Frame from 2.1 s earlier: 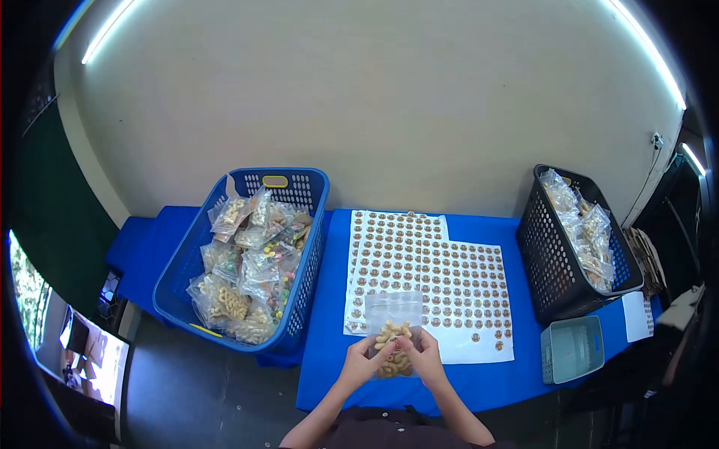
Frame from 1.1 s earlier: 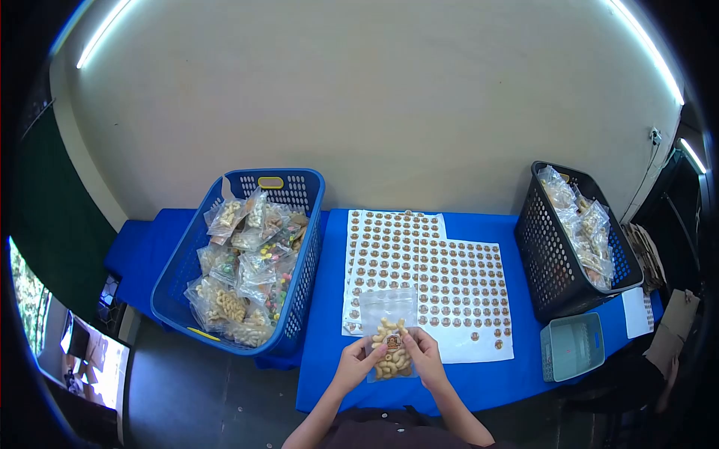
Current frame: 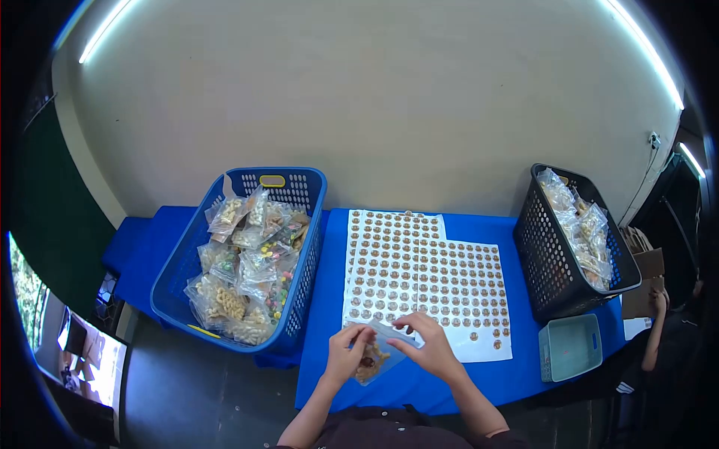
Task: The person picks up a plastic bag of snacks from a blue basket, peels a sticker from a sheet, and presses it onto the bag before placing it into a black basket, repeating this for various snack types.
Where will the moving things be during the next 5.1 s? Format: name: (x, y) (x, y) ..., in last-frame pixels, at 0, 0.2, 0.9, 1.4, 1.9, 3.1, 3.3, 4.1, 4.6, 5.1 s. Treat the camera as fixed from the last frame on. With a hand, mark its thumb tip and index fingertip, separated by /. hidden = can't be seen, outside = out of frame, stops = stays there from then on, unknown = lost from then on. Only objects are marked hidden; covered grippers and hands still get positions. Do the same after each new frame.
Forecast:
clear bag of cashews: (374, 351) (366, 357) (352, 349) (379, 319) (367, 349) (370, 320) (366, 318) hidden hidden hidden
left hand: (372, 332)/(374, 332) (371, 336)/(370, 336) (342, 321)/(344, 326) (382, 353)/(377, 328) (360, 332)/(359, 335) (343, 317)/(373, 311) (376, 328)/(382, 325) (305, 326)/(308, 310) (262, 245)/(259, 238) (299, 291)/(292, 289)
right hand: (394, 339)/(399, 326) (381, 339)/(385, 336) (376, 354)/(379, 354) (380, 343)/(383, 337) (372, 345)/(381, 344) (403, 346)/(395, 344) (397, 350)/(391, 345) (523, 308)/(518, 305) (458, 323)/(459, 335) (439, 363)/(436, 364)

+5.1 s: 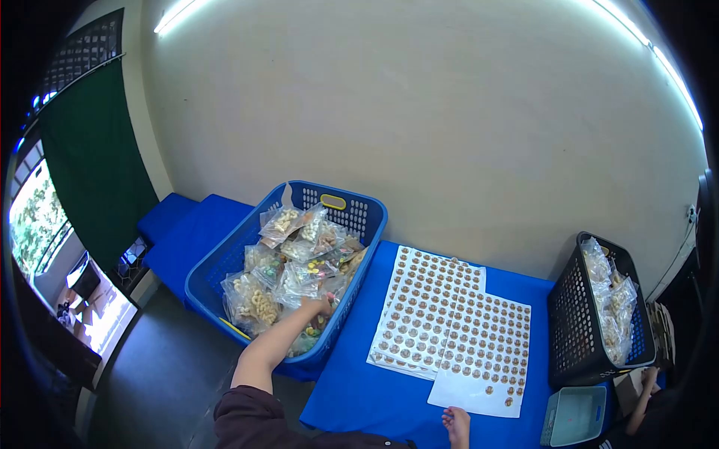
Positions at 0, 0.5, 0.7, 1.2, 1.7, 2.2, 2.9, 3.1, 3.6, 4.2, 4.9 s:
clear bag of multicolored candies: (321, 308) (356, 239) (379, 316) (373, 359) (385, 358) (386, 363) (390, 364) (407, 364) (424, 372) stops
round brown sticker: (510, 391) (510, 391) (511, 391) (513, 390) (511, 390) (511, 391) (501, 376) (464, 372) (429, 379) (426, 378) (421, 377)
left hand: (338, 314)/(331, 309) (333, 250)/(336, 235) (349, 321)/(357, 303) (366, 364)/(367, 351) (378, 360)/(380, 348) (379, 366)/(381, 355) (389, 374)/(388, 359) (403, 376)/(403, 363) (414, 376)/(420, 368) (418, 383)/(417, 370) (416, 386)/(413, 368)
right hand: (453, 408)/(449, 409) (472, 402)/(469, 402) (495, 394)/(499, 392) (501, 399)/(515, 389) (501, 400)/(510, 393) (502, 399)/(510, 391) (505, 376)/(504, 376) (467, 374)/(466, 369) (433, 383)/(442, 369) (430, 382)/(444, 371) (424, 381)/(429, 370)

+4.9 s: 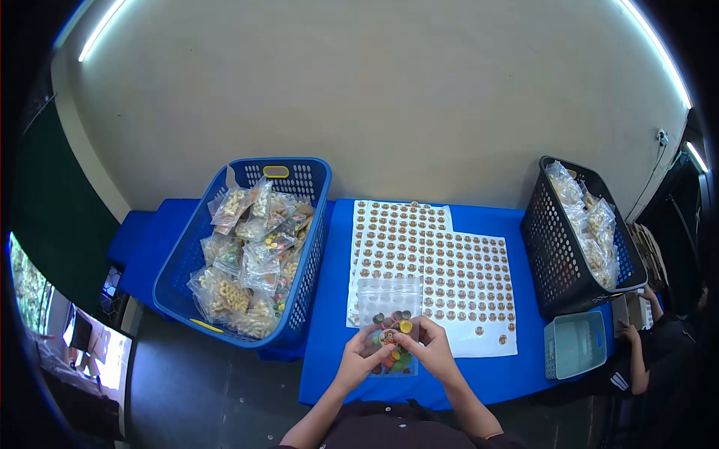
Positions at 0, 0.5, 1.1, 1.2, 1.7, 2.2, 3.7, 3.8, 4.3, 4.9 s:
clear bag of multicolored candies: (390, 328) (393, 324) (392, 323) (391, 324) (383, 329) (403, 341) (399, 326) (399, 330) (391, 342) (376, 349)
round brown sticker: (389, 336) (393, 336) (394, 332) (395, 333) (386, 337) (403, 349) (399, 337) (400, 338) (393, 352) (378, 361)
left hand: (390, 345)/(384, 326) (395, 347)/(388, 326) (387, 336)/(388, 325) (387, 338)/(388, 324) (384, 332)/(384, 332) (403, 355)/(402, 343) (396, 346)/(395, 340) (398, 349)/(397, 344) (394, 348)/(395, 346) (350, 327)/(362, 330)
right hand: (396, 339)/(400, 326) (398, 327)/(402, 328) (401, 328)/(401, 324) (403, 328)/(402, 324) (388, 350)/(392, 334) (414, 339)/(412, 345) (408, 347)/(410, 343) (411, 345)/(411, 344) (400, 354)/(405, 358) (381, 364)/(386, 354)

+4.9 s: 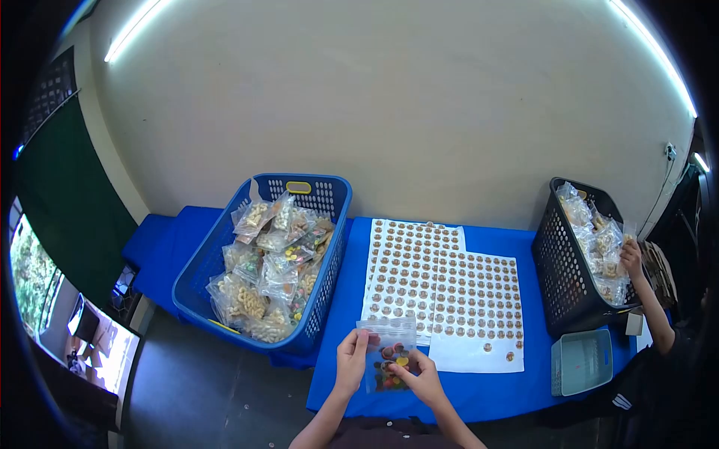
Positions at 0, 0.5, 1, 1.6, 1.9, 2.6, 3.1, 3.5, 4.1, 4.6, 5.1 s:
clear bag of multicolored candies: (388, 355) (390, 345) (384, 345) (385, 345) (413, 342) (404, 385) (319, 373) (597, 335) (633, 329) (640, 331) (626, 333)
round brown sticker: (389, 366) hidden hidden hidden hidden hidden hidden (459, 369) hidden hidden (543, 360)
left hand: (365, 332)/(376, 336) (390, 339)/(389, 342) (380, 333)/(379, 336) (378, 325)/(370, 316) (408, 358)/(401, 340) (361, 343)/(362, 348) (242, 342)/(252, 332) (458, 328)/(468, 324) (533, 339)/(528, 328) (534, 341)/(529, 332) (542, 357)/(534, 344)
right hand: (391, 369)/(396, 360) (400, 346)/(405, 339) (394, 351)/(398, 350) (400, 350)/(402, 352) (406, 348)/(406, 346) (378, 366)/(386, 362) (411, 387)/(414, 389) (489, 384)/(474, 389) (551, 379)/(541, 385) (560, 376)/(549, 374) (562, 368)/(554, 370)

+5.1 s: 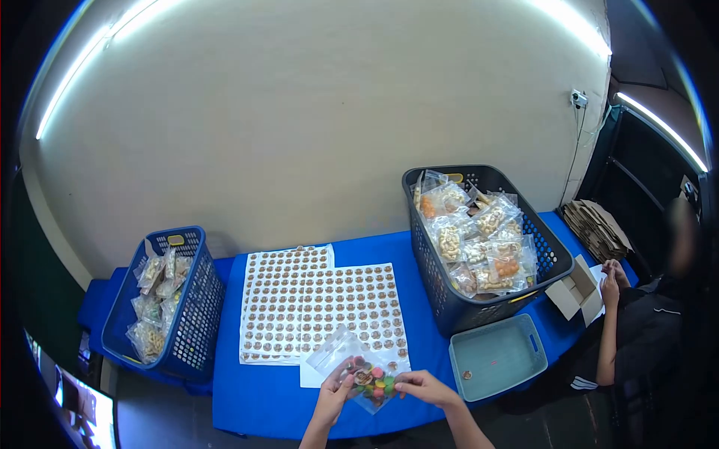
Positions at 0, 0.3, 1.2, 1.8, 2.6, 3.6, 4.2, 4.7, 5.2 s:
clear bag of multicolored candies: (359, 372) (491, 279) stops
clear bag of yellow and brown candies: (176, 297) (176, 297) (176, 297) (173, 297) (209, 378) (253, 363) (208, 369) (232, 357) (252, 353)
left hand: (351, 376)/(351, 361) (281, 372)/(284, 361) (152, 317)/(152, 314) (173, 303)/(171, 304) (204, 347)/(206, 340) (262, 370)/(267, 365) (204, 368)/(209, 365) (229, 357)/(234, 355) (244, 353)/(250, 355)
right hand: (397, 387)/(392, 389) (454, 308)/(445, 306) (327, 337)/(321, 343) (316, 355)/(314, 356) (235, 398)/(235, 382) (319, 401)/(315, 396) (393, 363)/(405, 347) (396, 365)/(401, 352) (394, 364)/(402, 353)

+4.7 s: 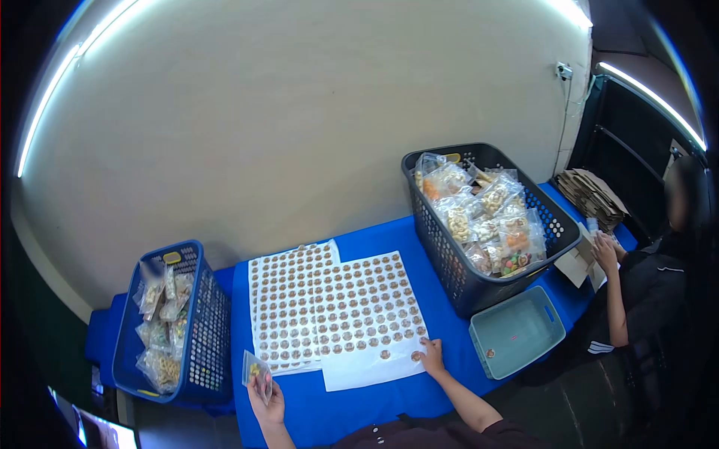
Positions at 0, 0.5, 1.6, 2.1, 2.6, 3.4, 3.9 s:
clear bag of yellow and brown candies: (257, 377) (276, 368) (306, 348) (357, 325) (367, 342) (354, 350) (351, 356)
round brown sticker: (424, 341) (424, 340) (422, 341) (406, 322) (373, 349) (359, 360) (358, 366)
left hand: (251, 377)/(256, 373) (267, 369)/(274, 370) (304, 352)/(311, 351) (360, 343)/(364, 338) (364, 354)/(361, 338) (361, 368)/(354, 350) (352, 366)/(349, 354)
right hand: (419, 354)/(423, 340) (417, 354)/(423, 341) (423, 340)/(423, 341) (411, 319)/(407, 313) (383, 349)/(388, 336) (370, 360)/(386, 351) (362, 365)/(366, 348)

